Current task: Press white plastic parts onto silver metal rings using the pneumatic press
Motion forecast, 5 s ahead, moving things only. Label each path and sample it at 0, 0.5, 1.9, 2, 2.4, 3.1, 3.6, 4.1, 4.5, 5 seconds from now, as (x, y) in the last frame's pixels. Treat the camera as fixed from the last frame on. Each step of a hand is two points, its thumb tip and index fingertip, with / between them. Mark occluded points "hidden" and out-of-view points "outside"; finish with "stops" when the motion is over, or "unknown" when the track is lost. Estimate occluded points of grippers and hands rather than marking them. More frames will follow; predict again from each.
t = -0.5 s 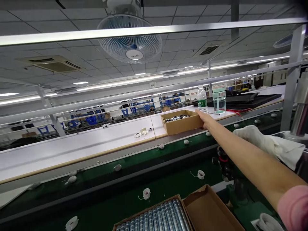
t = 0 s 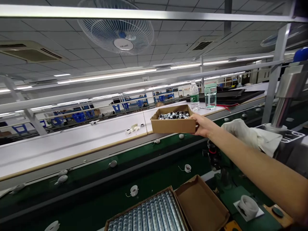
cardboard box of loose metal rings: (174, 120) (185, 202) outside stops
right hand: (189, 121)/(187, 117) (221, 207)/(210, 178) outside outside outside outside outside outside outside outside

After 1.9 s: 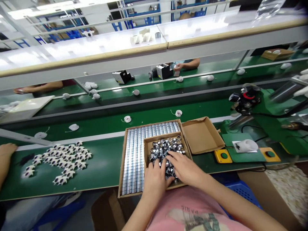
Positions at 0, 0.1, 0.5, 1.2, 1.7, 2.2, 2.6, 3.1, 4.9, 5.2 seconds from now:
handful of silver metal rings: hidden hidden hidden (171, 169) (216, 168) (216, 193) (236, 228) (237, 183) hidden (298, 180)
left hand: (171, 176)/(167, 160) (169, 174)/(168, 159) (167, 168)/(169, 162) (166, 156)/(173, 153) (212, 152)/(210, 151) (211, 172)/(209, 168) (231, 200)/(225, 193) (227, 167)/(231, 169) (281, 164)/(273, 166) (301, 180)/(294, 179)
right hand: (178, 168)/(167, 158) (175, 167)/(165, 157) (179, 165)/(174, 164) (190, 164)/(186, 158) (222, 169)/(214, 161) (230, 188)/(223, 182) (243, 227)/(234, 219) (250, 184)/(243, 180) unknown

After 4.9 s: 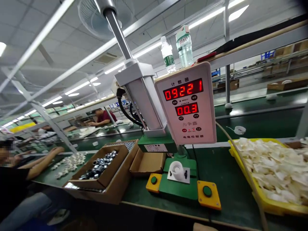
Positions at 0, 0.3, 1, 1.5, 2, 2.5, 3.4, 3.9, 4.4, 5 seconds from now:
handful of silver metal rings: hidden outside (163, 220) (155, 215) (174, 222) (183, 210) (176, 211) (182, 210) (180, 205) (178, 219)
left hand: (188, 206)/(189, 213) outside (168, 227)/(165, 214) (160, 197)/(164, 201) (176, 206)/(177, 216) (178, 200)/(183, 205) (178, 204)/(182, 207) (182, 219)/(184, 216) (176, 202)/(181, 201) (178, 205)/(183, 224)

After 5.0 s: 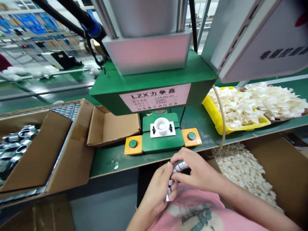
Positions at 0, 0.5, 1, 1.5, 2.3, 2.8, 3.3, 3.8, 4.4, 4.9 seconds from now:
handful of silver metal rings: (175, 173) (181, 162) (176, 173) (174, 176) (178, 167) (178, 169) (177, 183) (168, 174) (162, 165) (160, 159)
left hand: (172, 162)/(178, 174) (170, 162)/(170, 157) (167, 162)/(164, 149) (165, 162)/(171, 160) (173, 164)/(176, 172) (174, 164)/(177, 172) (176, 171)/(185, 190) (166, 160)/(176, 164) (158, 151)/(167, 150) (155, 150)/(162, 149)
right hand: (175, 175)/(173, 166) (179, 166)/(181, 153) (173, 181)/(168, 171) (178, 179)/(174, 171) (179, 171)/(175, 155) (181, 164)/(182, 154) (177, 179)/(170, 163) (178, 153)/(173, 141) (172, 182)/(165, 176) (173, 187)/(165, 184)

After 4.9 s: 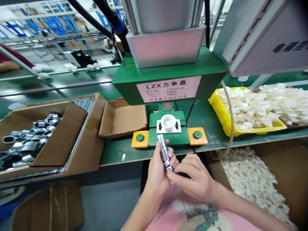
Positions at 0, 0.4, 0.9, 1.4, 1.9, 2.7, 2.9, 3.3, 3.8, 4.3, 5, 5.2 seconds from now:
handful of silver metal rings: (165, 153) (162, 153) (160, 152) (161, 149) (166, 153) (165, 155) (168, 158) (180, 165) (181, 170) (176, 168) (160, 149) (156, 147)
left hand: (161, 143)/(168, 143) (155, 145)/(161, 143) (154, 144)/(158, 141) (155, 143)/(160, 138) (160, 144)/(169, 151) (161, 148)/(170, 157) (165, 148)/(173, 156) (177, 153)/(183, 160) (180, 158)/(185, 166) (174, 157)/(180, 162) (152, 141)/(159, 136) (151, 142)/(158, 137)
right hand: (176, 180)/(169, 175) (172, 175)/(170, 163) (172, 170)/(170, 163) (178, 170)/(172, 161) (175, 170)/(175, 158) (175, 174)/(176, 165) (185, 162)/(183, 157) (183, 150)/(178, 143) (184, 160)/(179, 155) (180, 164)/(176, 138) (168, 169)/(170, 161) (169, 173)/(168, 168)

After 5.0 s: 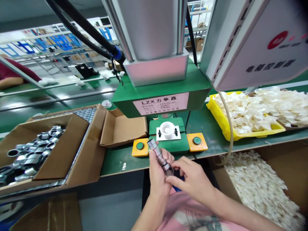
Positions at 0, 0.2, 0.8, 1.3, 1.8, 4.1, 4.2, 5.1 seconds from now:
handful of silver metal rings: (160, 157) (156, 155) (152, 171) (149, 165) (148, 159) hidden (132, 156) (128, 159)
single silver metal ring: (169, 172) (171, 175) (173, 120) hidden hidden hidden hidden hidden
white plastic part: hidden hidden hidden hidden hidden (195, 124) (177, 126) (165, 130)
left hand: (152, 149)/(158, 144) (151, 150)/(158, 145) (150, 160)/(159, 160) (142, 155)/(149, 146) (138, 153)/(150, 156) unknown
right hand: (169, 177)/(170, 168) (170, 182)/(169, 176) (161, 121)/(165, 126) (168, 157)/(165, 154) (162, 177)/(157, 168) (198, 122)/(197, 117) (177, 124)/(177, 124) (175, 133)/(174, 126)

